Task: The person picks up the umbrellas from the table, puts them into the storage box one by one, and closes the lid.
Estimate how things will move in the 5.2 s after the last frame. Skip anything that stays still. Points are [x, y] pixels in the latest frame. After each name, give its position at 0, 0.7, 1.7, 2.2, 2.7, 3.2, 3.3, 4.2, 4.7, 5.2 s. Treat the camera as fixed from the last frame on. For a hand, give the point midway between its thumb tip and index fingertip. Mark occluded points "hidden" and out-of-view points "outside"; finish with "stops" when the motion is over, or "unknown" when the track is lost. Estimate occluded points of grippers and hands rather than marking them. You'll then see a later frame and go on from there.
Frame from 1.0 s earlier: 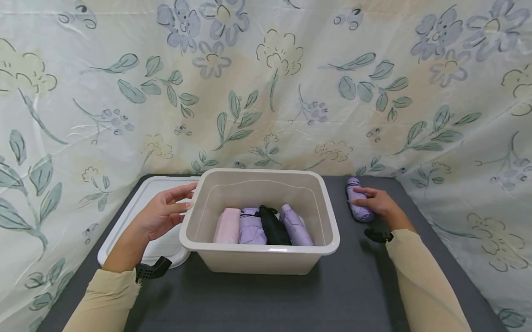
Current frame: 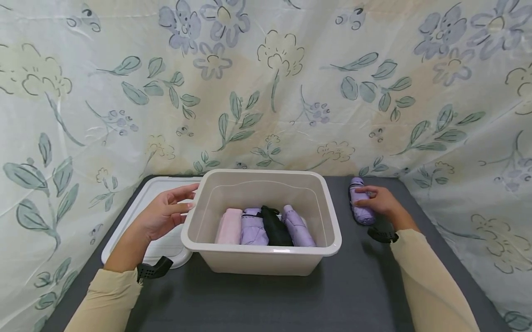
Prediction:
lavender folded umbrella with black stripes: [362, 202] [361, 202] [355, 195] [348, 190] [328, 189] [310, 196] [308, 197] [305, 210] [302, 216] [300, 217]
right hand: [358, 197] [360, 196] [355, 186] [347, 178] [324, 178] [303, 185] [301, 188] [294, 205] [293, 211] [290, 212]

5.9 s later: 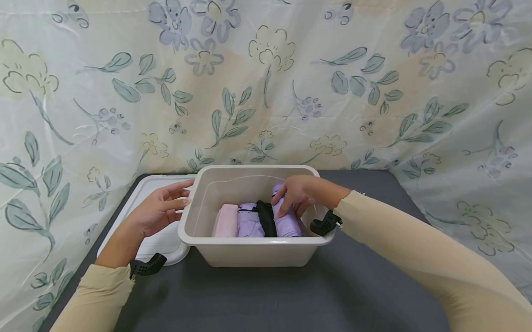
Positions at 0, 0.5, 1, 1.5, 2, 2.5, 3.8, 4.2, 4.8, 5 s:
left hand: [195, 191] [191, 191] [179, 202] [164, 206] [160, 206] [162, 206] stops
right hand: [277, 212] [283, 205] [288, 193] [302, 186] [318, 210] [318, 243] stops

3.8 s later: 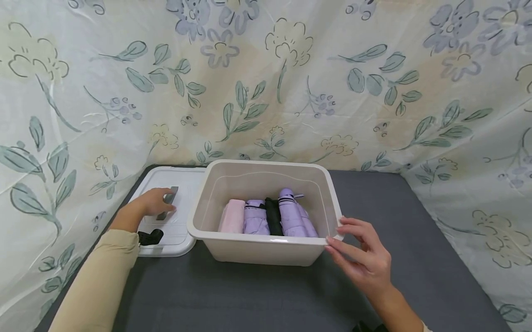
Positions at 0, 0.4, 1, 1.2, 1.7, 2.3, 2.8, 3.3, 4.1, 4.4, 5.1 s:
white box lid with gray handle: [167, 204] [167, 204] [167, 204] [167, 203] [167, 205] [164, 205] [163, 199] [161, 195] [159, 183] [161, 180] [185, 175]
left hand: [174, 202] [173, 199] [173, 198] [173, 199] [174, 200] [172, 200] [171, 194] [168, 190] [165, 177] [167, 173] [191, 167]

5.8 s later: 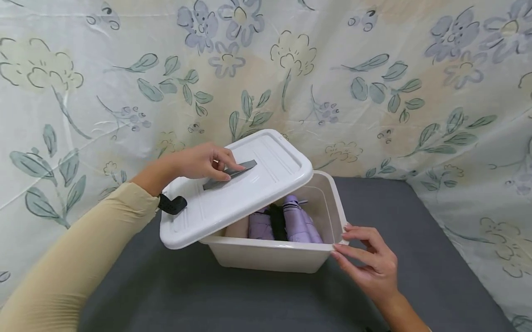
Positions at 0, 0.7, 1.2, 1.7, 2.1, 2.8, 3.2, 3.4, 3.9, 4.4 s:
white box lid with gray handle: [232, 180] [255, 184] [263, 190] [269, 196] [271, 197] stops
left hand: [237, 175] [262, 183] [271, 189] [277, 195] [280, 197] [281, 201] [279, 201] [277, 200] [253, 187] [229, 181]

